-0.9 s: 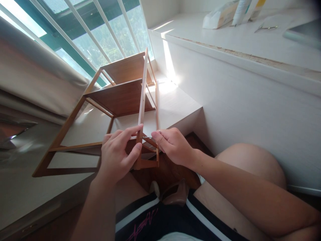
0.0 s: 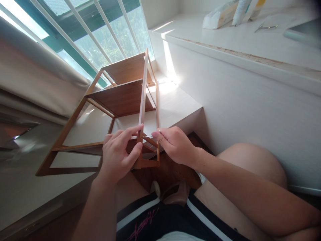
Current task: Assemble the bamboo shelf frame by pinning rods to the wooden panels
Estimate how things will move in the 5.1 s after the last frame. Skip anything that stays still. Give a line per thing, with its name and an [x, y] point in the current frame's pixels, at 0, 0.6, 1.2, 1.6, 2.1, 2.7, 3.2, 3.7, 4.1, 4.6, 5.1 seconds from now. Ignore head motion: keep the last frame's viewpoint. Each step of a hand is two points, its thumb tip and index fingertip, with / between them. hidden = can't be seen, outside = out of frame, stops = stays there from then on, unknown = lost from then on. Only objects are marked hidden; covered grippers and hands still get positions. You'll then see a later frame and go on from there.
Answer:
bamboo shelf frame: [115, 106] [115, 106] [116, 106] [116, 106] [116, 105] [116, 106] [108, 96] [108, 101] [107, 103] stops
left hand: [140, 143]/[142, 128] [140, 143]/[142, 128] [140, 143]/[142, 128] [140, 142]/[143, 127] [139, 142]/[143, 127] [140, 143]/[143, 128] [143, 114]/[146, 110] [151, 101]/[160, 102] stops

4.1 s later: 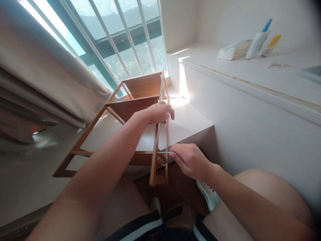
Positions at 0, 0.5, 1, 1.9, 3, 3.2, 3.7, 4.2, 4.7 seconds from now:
right hand: [171, 155]/[177, 162] [170, 154]/[176, 164] [170, 152]/[177, 169] [173, 147]/[181, 164] [172, 154]/[177, 164] [172, 156]/[176, 163] [172, 155]/[177, 165] [172, 153]/[177, 167] [171, 151]/[177, 170]

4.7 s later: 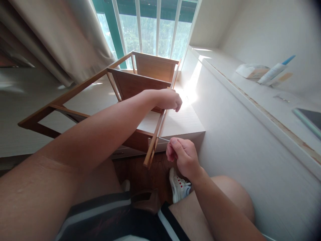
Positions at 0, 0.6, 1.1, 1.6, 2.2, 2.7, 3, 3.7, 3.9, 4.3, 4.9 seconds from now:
right hand: [172, 138]/[171, 158] [176, 137]/[176, 155] [172, 141]/[171, 151] [171, 143]/[171, 152] [172, 139]/[168, 155] [172, 137]/[167, 153] [175, 136]/[172, 153] stops

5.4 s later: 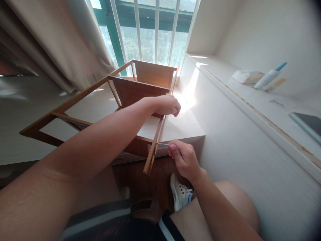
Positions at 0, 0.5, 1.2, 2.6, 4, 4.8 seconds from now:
right hand: [170, 147]/[172, 157] [170, 148]/[169, 154] [169, 148]/[172, 160] [170, 144]/[174, 162] [170, 148]/[169, 153] [170, 146]/[171, 165]

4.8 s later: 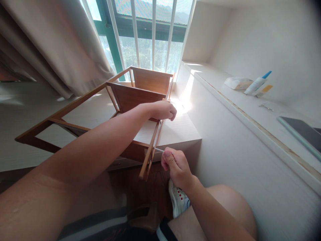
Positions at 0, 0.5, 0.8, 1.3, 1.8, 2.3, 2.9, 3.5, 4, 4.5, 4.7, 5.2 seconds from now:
right hand: [166, 151]/[167, 169] [165, 149]/[170, 168] [166, 147]/[170, 166] [165, 150]/[167, 164] [164, 152]/[166, 163] [164, 153]/[167, 163] [164, 153]/[166, 165] [165, 148]/[169, 166] [164, 147]/[169, 164] [165, 148]/[169, 168] [165, 150]/[169, 168] [161, 155]/[164, 164]

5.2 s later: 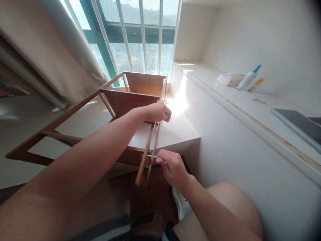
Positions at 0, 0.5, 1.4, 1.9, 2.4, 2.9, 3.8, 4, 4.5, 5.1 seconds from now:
bamboo shelf frame: [121, 111] [121, 110] [121, 103] [117, 114] [116, 116] [116, 117] [114, 116] [116, 119] [117, 126] [112, 125]
left hand: [165, 117]/[167, 122] [165, 117]/[167, 122] [166, 119]/[164, 124] [148, 157]/[148, 160] [147, 152]/[149, 155] [149, 152]/[149, 156] [150, 152]/[147, 155] [150, 153]/[147, 154] [150, 153]/[148, 152] [154, 153]/[151, 154]
right hand: [157, 159]/[162, 167] [158, 156]/[158, 171] [155, 158]/[149, 165] [158, 157]/[153, 167] [159, 154]/[159, 167] [156, 153]/[159, 168] stops

